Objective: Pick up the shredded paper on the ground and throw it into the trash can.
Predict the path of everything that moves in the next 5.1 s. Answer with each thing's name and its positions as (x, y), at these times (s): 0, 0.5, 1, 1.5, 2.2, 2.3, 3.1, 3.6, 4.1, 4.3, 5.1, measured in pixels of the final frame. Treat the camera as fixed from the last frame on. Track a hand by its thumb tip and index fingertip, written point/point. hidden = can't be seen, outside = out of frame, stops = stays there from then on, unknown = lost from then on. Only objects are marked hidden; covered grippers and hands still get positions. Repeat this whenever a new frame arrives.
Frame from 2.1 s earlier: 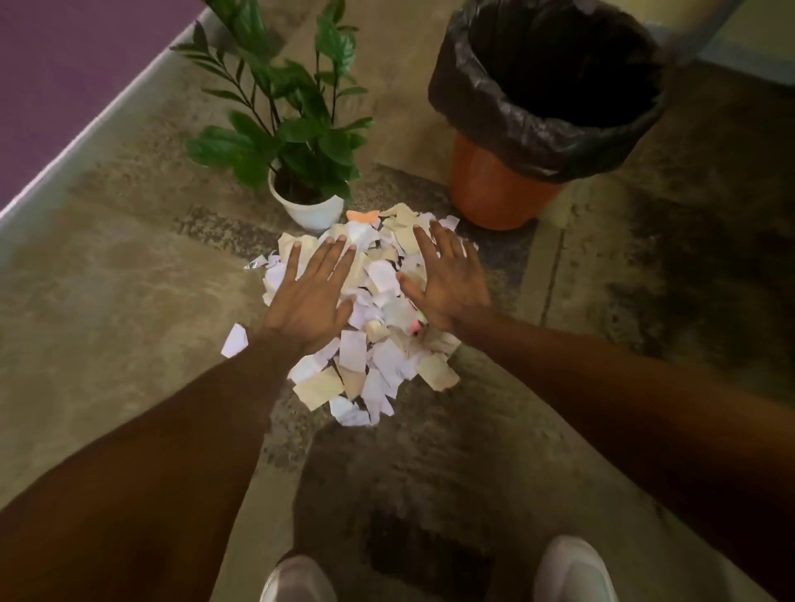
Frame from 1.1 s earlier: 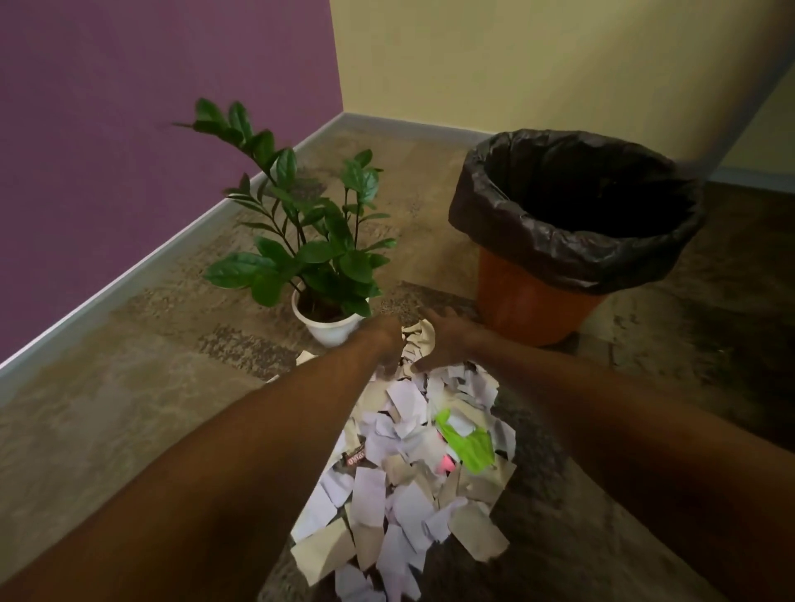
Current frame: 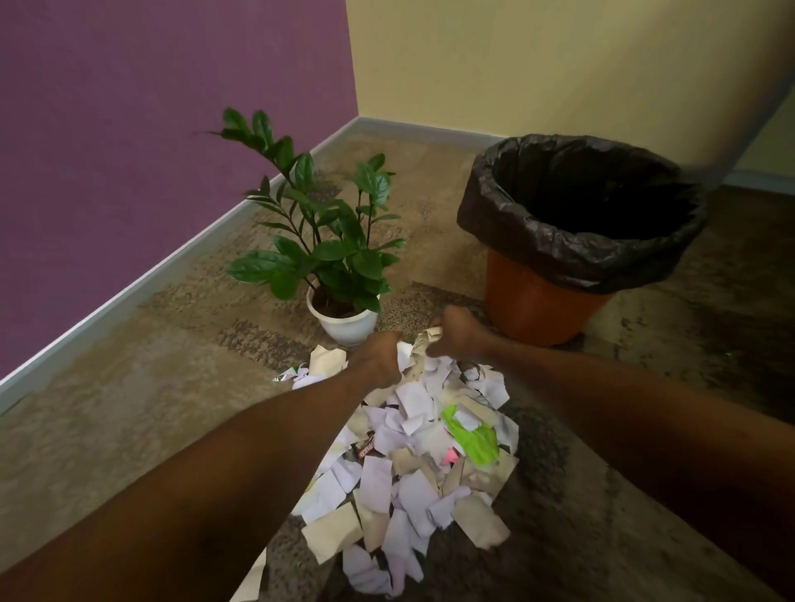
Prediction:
handful of paper scraps: (427, 340) (450, 273) (559, 151) (561, 186) hidden hidden hidden hidden hidden hidden hidden
handful of paper scraps: (404, 355) (393, 338) (433, 340) (450, 275) (593, 115) (597, 137) hidden hidden hidden hidden hidden
handful of paper scraps with green piece: (470, 436) (470, 436) (470, 436) (470, 436) (470, 436) (470, 436) (470, 436) (470, 436) (454, 425) (453, 420) (439, 384)
handful of paper scraps: hidden hidden hidden hidden hidden hidden hidden hidden (436, 431) (436, 427) (425, 394)
left hand: (398, 378)/(397, 340) (389, 368)/(382, 325) (427, 367)/(419, 331) (460, 292)/(456, 240) (612, 130)/(593, 101) (612, 151)/(592, 122) (546, 179)/(559, 162) (436, 351)/(437, 331) (436, 471)/(434, 370) (427, 463)/(430, 370) (425, 389)/(423, 380)
right hand: (433, 355)/(438, 340) (446, 274)/(457, 256) (557, 153)/(572, 146) (548, 205)/(575, 164) (626, 185)/(622, 172) (633, 180)/(627, 173) (581, 191)/(580, 164) (438, 361)/(442, 334) (460, 464)/(447, 369) (458, 459)/(449, 369) (445, 409)/(435, 370)

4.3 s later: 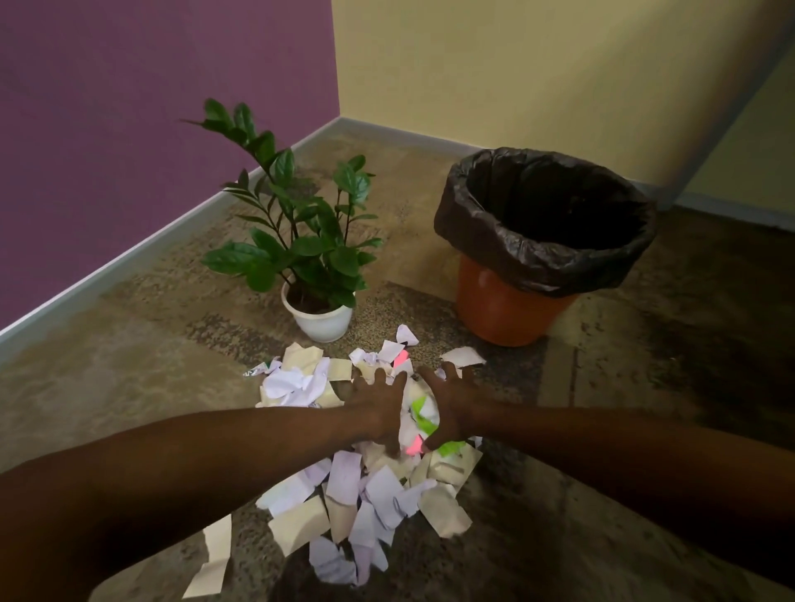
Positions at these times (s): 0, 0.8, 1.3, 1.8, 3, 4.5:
handful of paper scraps with green piece: (422, 416) (411, 380) (426, 307) (521, 129) hidden hidden
handful of paper scraps: (406, 422) (396, 390) (397, 344) (420, 312) (536, 160) hidden
left hand: (396, 457)/(402, 367) (396, 385)/(395, 377) (394, 354)/(382, 354) (420, 327)/(413, 314) (535, 156)/(536, 137) (393, 319)/(399, 311)
right hand: (426, 452)/(420, 367) (415, 405)/(407, 367) (430, 324)/(431, 297) (511, 158)/(530, 124) (577, 213)/(571, 177) (408, 323)/(405, 297)

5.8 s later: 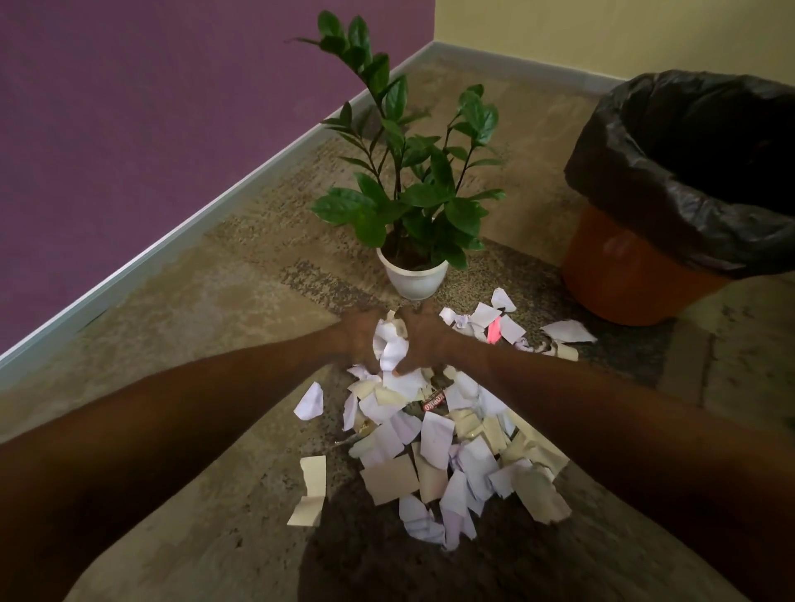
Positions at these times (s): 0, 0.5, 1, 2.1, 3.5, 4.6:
handful of paper scraps: (390, 341) (407, 332) (515, 295) outside hidden hidden
left hand: (381, 372)/(381, 319) (407, 352)/(394, 328) (498, 321)/(484, 285) (751, 154)/(750, 102) (513, 319)/(514, 286) (474, 355)/(488, 293)
right hand: (392, 371)/(402, 313) (412, 354)/(415, 312) (512, 315)/(509, 268) (729, 166)/(773, 114) (521, 321)/(529, 291) (491, 357)/(501, 291)

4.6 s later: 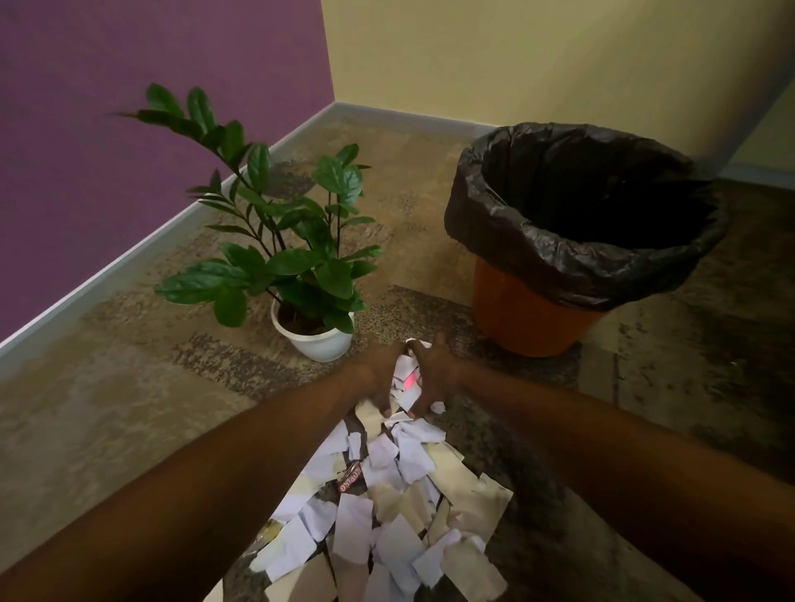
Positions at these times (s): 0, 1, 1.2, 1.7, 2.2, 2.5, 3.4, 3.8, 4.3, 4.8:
handful of paper scraps: (406, 379) (422, 320) (428, 262) (574, 75) (608, 149) (592, 193) hidden hidden hidden hidden
handful of paper scraps: hidden hidden hidden hidden hidden hidden (420, 480) (405, 464) (378, 465) (363, 472)
handful of paper scraps: hidden hidden hidden hidden hidden hidden (307, 500) (284, 516) (319, 471) (333, 479)
left hand: (390, 414)/(401, 344) (425, 313)/(405, 316) (429, 245)/(412, 256) (571, 81)/(571, 89) (595, 157)/(606, 138) (565, 188)/(585, 133) (419, 369)/(436, 364) (332, 514)/(352, 416) (296, 524)/(336, 410) (321, 503)/(343, 436)
right hand: (409, 413)/(414, 339) (419, 350)/(418, 321) (424, 295)/(427, 256) (544, 128)/(558, 90) (587, 202)/(598, 147) (600, 211)/(615, 133) (457, 383)/(438, 361) (409, 496)/(392, 398) (378, 518)/(382, 410) (374, 500)/(361, 431)

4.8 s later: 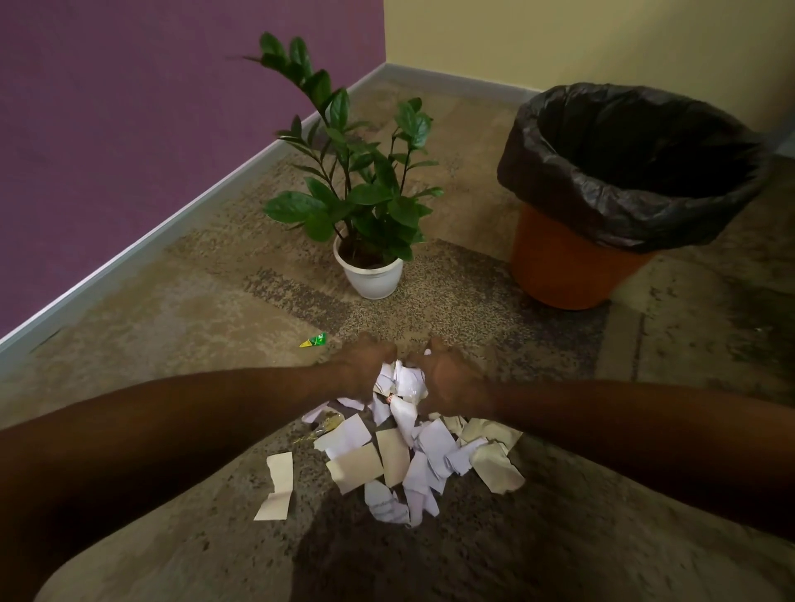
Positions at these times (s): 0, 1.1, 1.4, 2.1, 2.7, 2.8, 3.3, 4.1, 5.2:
handful of paper scraps: (409, 384) (571, 126) (656, 94) hidden hidden hidden hidden hidden hidden
handful of paper scraps: (386, 382) (451, 328) (503, 298) (648, 68) (695, 110) (684, 126) hidden hidden hidden
handful of paper scraps: hidden (448, 422) (448, 422) (448, 422) (448, 422) (448, 422) (448, 422) (445, 402) (426, 391)
left hand: (372, 406)/(391, 358) (437, 337)/(432, 316) (468, 309)/(475, 292) (603, 119)/(602, 84) (641, 147)/(644, 111) (640, 151)/(642, 108) (593, 139)/(612, 108) (449, 444)/(443, 367) (430, 401)/(424, 377)
right hand: (415, 408)/(406, 355) (582, 112)/(592, 96) (647, 62)/(660, 72) (614, 158)/(627, 111) (683, 183)/(697, 143) (684, 185)/(698, 143) (648, 163)/(656, 131) (475, 445)/(451, 375) (432, 429)/(430, 368)

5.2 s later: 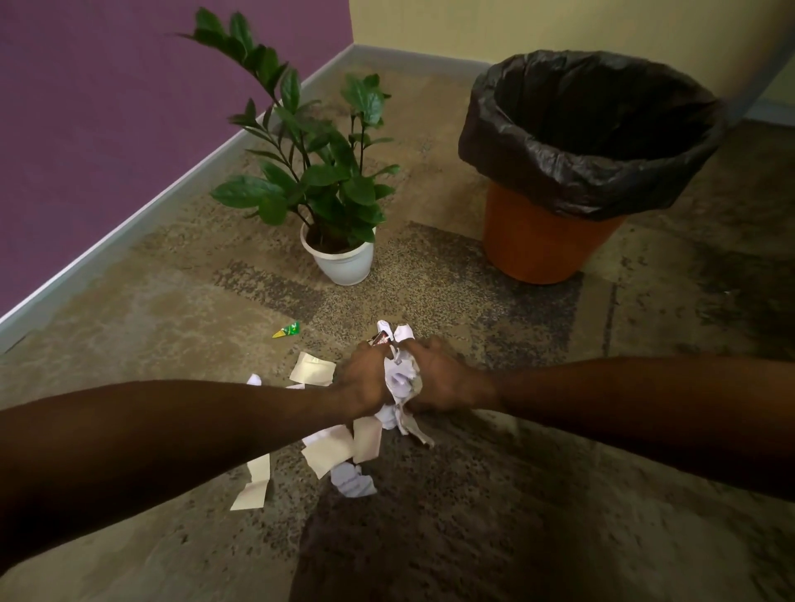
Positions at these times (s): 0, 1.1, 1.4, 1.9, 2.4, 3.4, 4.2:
handful of paper scraps: (400, 372) (423, 243) (484, 89) (615, 23) (589, 124) hidden hidden
left hand: (403, 382)/(397, 359) (420, 262)/(409, 237) (469, 135)/(458, 108) (601, 27)/(589, 34) (590, 133)/(559, 90) (457, 190)/(460, 184) (351, 388)/(343, 323)
right hand: (406, 409)/(403, 350) (436, 255)/(433, 230) (492, 119)/(497, 98) (622, 38)/(629, 27) (589, 139)/(622, 86) (458, 204)/(454, 182) (407, 393)/(414, 318)

